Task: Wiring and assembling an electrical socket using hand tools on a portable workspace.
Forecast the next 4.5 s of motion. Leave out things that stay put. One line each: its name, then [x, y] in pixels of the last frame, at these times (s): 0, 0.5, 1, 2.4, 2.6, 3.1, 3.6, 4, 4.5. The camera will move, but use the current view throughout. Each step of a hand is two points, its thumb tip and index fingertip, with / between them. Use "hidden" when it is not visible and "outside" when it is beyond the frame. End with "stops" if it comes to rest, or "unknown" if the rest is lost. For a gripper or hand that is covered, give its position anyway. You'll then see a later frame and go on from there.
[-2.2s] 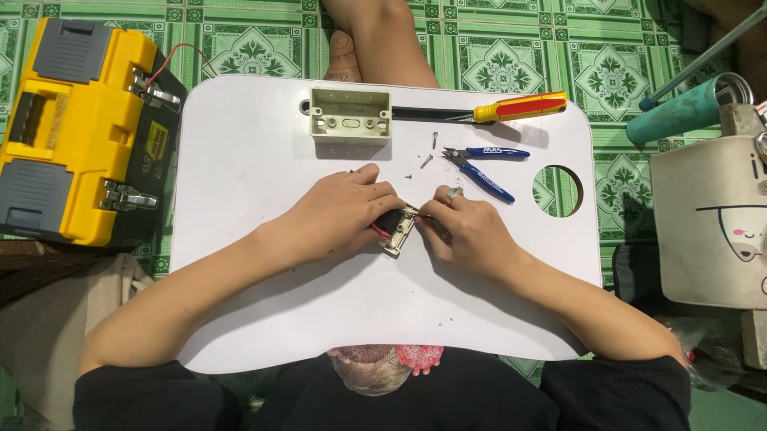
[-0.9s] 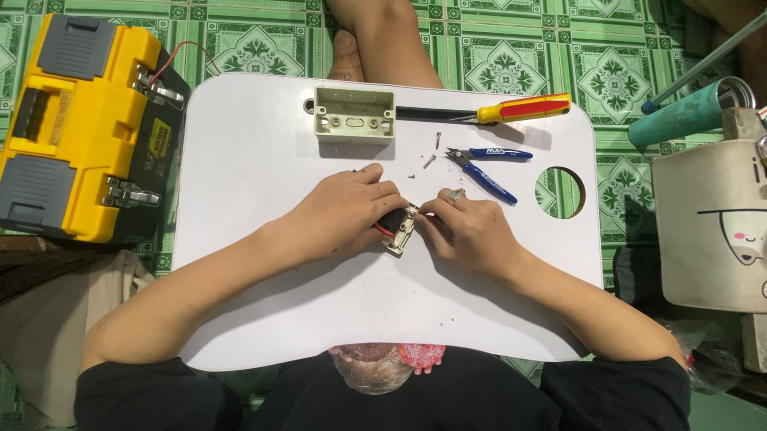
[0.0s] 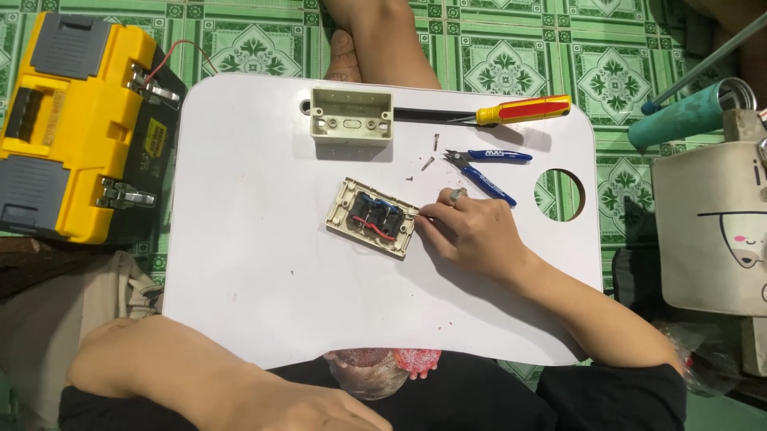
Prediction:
cream socket faceplate with black modules: [373, 218] [373, 218] [373, 218] [385, 211] [383, 209] [383, 211] [393, 219] [392, 218] [385, 213]
short thin wire piece: [423, 215] [422, 215] [423, 216] [420, 250] [412, 259] [412, 238] stops
right hand: [422, 218]/[425, 214] [419, 217]/[422, 214] [419, 217]/[423, 212] [408, 250]/[416, 231] [401, 256]/[404, 236] [394, 246]/[405, 233] stops

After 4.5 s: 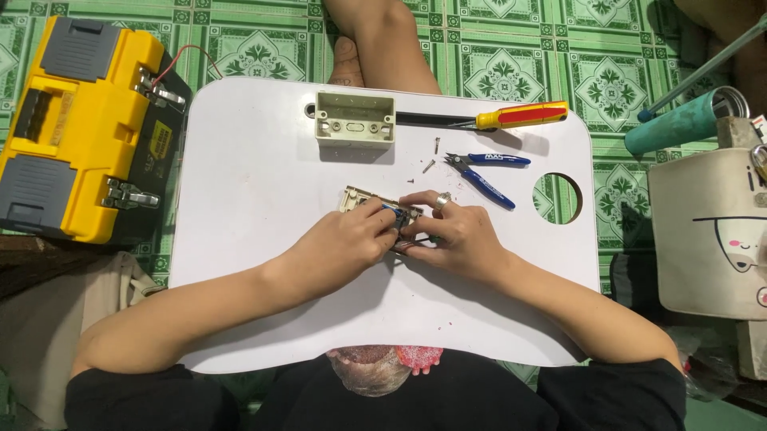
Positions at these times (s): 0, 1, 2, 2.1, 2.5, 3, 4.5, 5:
left hand: [383, 237]/[388, 234] [384, 232]/[390, 229] [385, 230]/[391, 219] stops
right hand: [399, 247]/[408, 235] [401, 238]/[408, 231] [401, 238]/[403, 230] [401, 237]/[403, 229] [401, 236]/[402, 228] [419, 232]/[424, 233] [420, 238]/[420, 235] [419, 238]/[419, 234]

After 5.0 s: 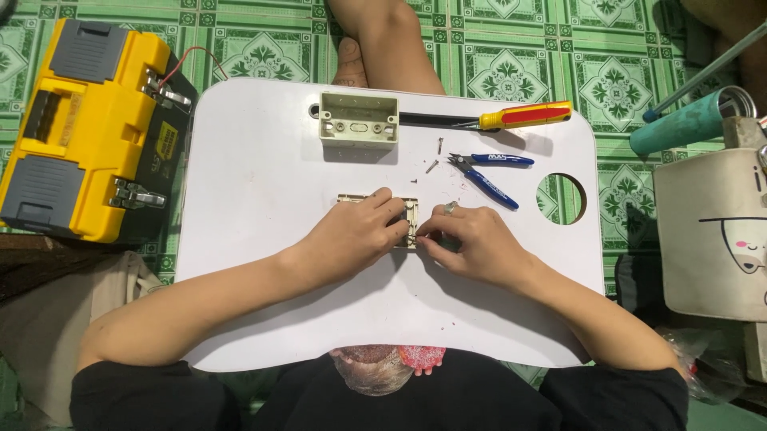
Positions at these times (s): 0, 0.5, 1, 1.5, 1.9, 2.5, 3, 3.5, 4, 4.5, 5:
cream socket faceplate with black modules: [401, 219] [403, 220] [403, 221] [405, 220] [404, 220] [404, 220] [401, 218] [398, 223] [377, 223] stops
left hand: [394, 231]/[397, 223] [397, 232]/[399, 223] [397, 233]/[398, 224] [398, 233]/[396, 224] [398, 229]/[393, 218] [394, 234]/[392, 221] [390, 229]/[395, 219] [333, 211]/[359, 263] [297, 181]/[419, 163] [292, 207]/[398, 130] [296, 208]/[402, 130]

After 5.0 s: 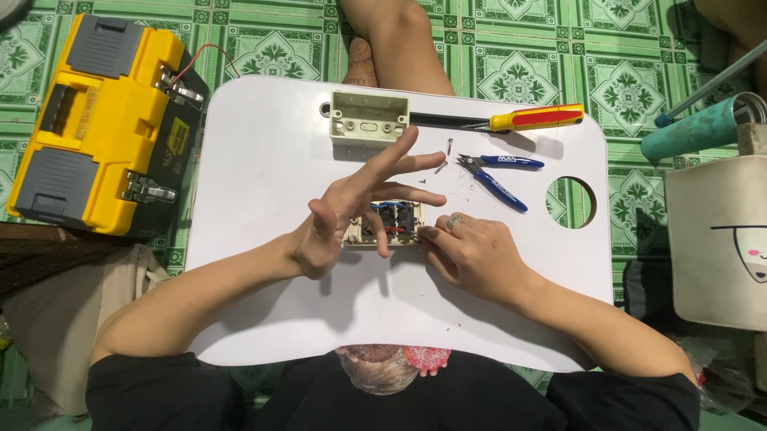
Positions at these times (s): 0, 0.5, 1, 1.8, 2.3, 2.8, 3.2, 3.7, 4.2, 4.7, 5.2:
cream socket faceplate with black modules: [383, 224] [383, 224] [383, 224] [409, 216] [405, 215] [403, 216] [404, 216] [404, 215] [402, 218] [405, 224] [401, 227]
short thin wire piece: hidden hidden hidden hidden hidden hidden hidden hidden hidden [421, 245] [442, 260]
left hand: [306, 205]/[413, 129] [309, 219]/[420, 141] [276, 242]/[430, 163] [406, 239]/[407, 229] [401, 230]/[405, 226] [404, 231]/[409, 225] [402, 230]/[411, 222] [400, 230]/[409, 219] [392, 235]/[409, 208] [396, 237]/[406, 207] [393, 238]/[408, 199]
right hand: [429, 243]/[425, 231] [428, 241]/[426, 232] [428, 239]/[427, 232] [427, 240]/[426, 230] [427, 235]/[427, 229] [428, 228]/[427, 231] [425, 227]/[424, 231] [426, 232]/[426, 230] [422, 230]/[421, 229] [412, 248]/[414, 221] [414, 245]/[408, 225]

